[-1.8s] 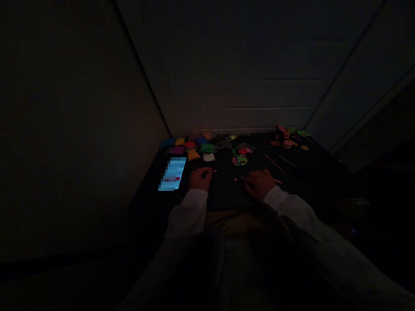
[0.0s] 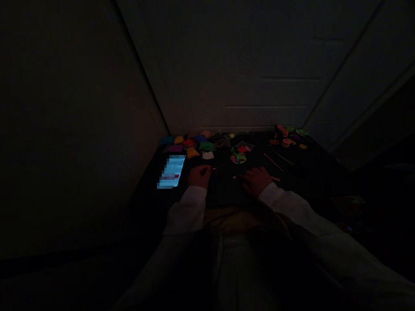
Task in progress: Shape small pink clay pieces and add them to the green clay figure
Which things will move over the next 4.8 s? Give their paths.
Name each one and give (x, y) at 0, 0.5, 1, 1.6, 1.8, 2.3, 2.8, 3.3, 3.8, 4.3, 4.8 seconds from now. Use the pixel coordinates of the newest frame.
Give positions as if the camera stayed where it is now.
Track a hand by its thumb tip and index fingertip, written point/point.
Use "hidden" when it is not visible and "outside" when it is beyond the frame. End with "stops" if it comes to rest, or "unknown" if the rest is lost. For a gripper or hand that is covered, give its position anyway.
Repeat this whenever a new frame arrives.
pink clay scrap: (214, 168) (215, 168) (214, 169) (214, 168) (215, 168) (215, 169) (218, 170) (233, 176) stops
left hand: (209, 169)/(210, 167) (209, 168)/(210, 167) (209, 169)/(210, 167) (210, 169)/(210, 167) (209, 169)/(210, 168) (215, 170)/(215, 170) (219, 170)/(216, 168) (232, 177)/(227, 167) (233, 181)/(229, 170) (232, 180)/(229, 171) (228, 174)/(228, 170)
right hand: (244, 183)/(241, 177) (244, 184)/(241, 177) (245, 182)/(240, 174) (246, 183)/(241, 177) (246, 182)/(241, 176) (249, 179)/(244, 173) (253, 172)/(250, 168) (238, 181)/(236, 175) (237, 183)/(234, 178) (236, 183)/(235, 180) (241, 176)/(241, 176)

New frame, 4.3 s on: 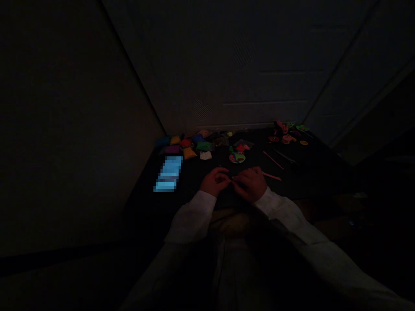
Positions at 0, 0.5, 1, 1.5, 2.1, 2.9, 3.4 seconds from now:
small pink clay ball: hidden (238, 174) (233, 178) (234, 178) (234, 178) (257, 166) (254, 165)
left hand: (231, 181)/(228, 172) (227, 175)/(227, 171) (232, 178)/(233, 174) (232, 179)/(233, 176) (230, 178)/(228, 172) (223, 172)/(220, 170) (223, 173)/(220, 170)
right hand: (235, 184)/(234, 181) (241, 177)/(240, 177) (235, 182)/(235, 180) (235, 182)/(235, 180) (238, 180)/(236, 178) (258, 166)/(264, 167) (260, 163)/(255, 165)

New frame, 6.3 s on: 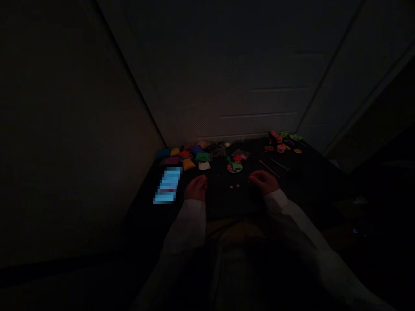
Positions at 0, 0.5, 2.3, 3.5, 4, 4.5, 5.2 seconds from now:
right hand: (250, 177)/(251, 176) (250, 177)/(250, 176) (247, 194)/(245, 184) stops

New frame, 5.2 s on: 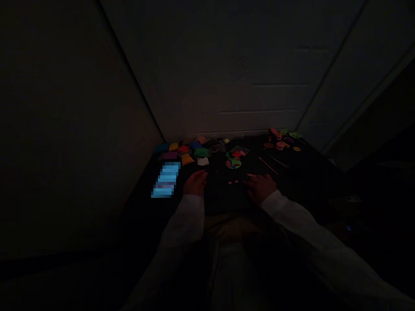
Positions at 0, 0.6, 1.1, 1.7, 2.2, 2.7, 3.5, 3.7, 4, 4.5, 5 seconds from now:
left hand: (208, 173)/(203, 172) (207, 173)/(203, 171) (207, 173)/(203, 172) (207, 173)/(203, 171) (208, 174)/(203, 171) (207, 173)/(203, 172) (209, 173)/(206, 172) (213, 174)/(211, 173) (214, 175)/(213, 169) unknown
right hand: (249, 190)/(244, 182) (251, 187)/(245, 181) (249, 189)/(244, 181) (249, 189)/(244, 182) (249, 189)/(244, 182) (249, 189)/(244, 182) (251, 185)/(246, 179) (255, 181)/(250, 175) (255, 178)/(250, 173) (254, 180)/(248, 173) (254, 178)/(248, 171)

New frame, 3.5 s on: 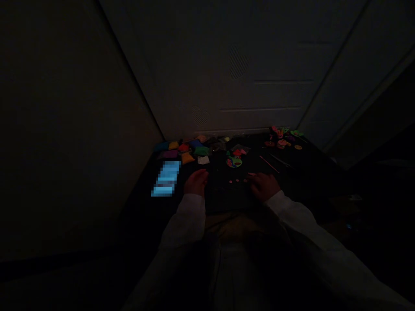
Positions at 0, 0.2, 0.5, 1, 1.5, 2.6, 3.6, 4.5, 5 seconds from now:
left hand: (209, 172)/(206, 170) (214, 173)/(212, 172) (215, 174)/(214, 168) unknown
right hand: (252, 184)/(247, 178) (256, 179)/(251, 174) (257, 176)/(251, 172) (256, 179)/(250, 171) (255, 177)/(249, 170) (247, 178)/(244, 176) (240, 177)/(238, 177) stops

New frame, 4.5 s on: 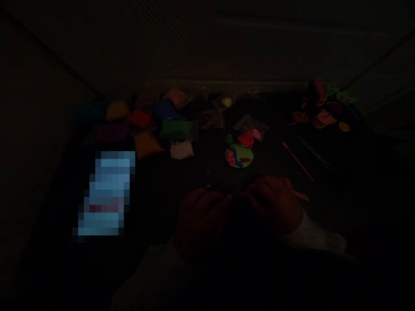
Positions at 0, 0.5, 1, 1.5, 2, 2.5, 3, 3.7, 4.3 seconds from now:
small pink clay ball: (242, 194) hidden hidden hidden hidden hidden hidden (233, 197) (237, 192)
right hand: (250, 194)/(248, 192) (248, 195)/(247, 193) (251, 196)/(249, 193) (249, 196)/(247, 194) (250, 196)/(248, 193) (249, 196)/(247, 194) (244, 197)/(241, 195) (239, 196)/(236, 195) (253, 199)/(245, 191)

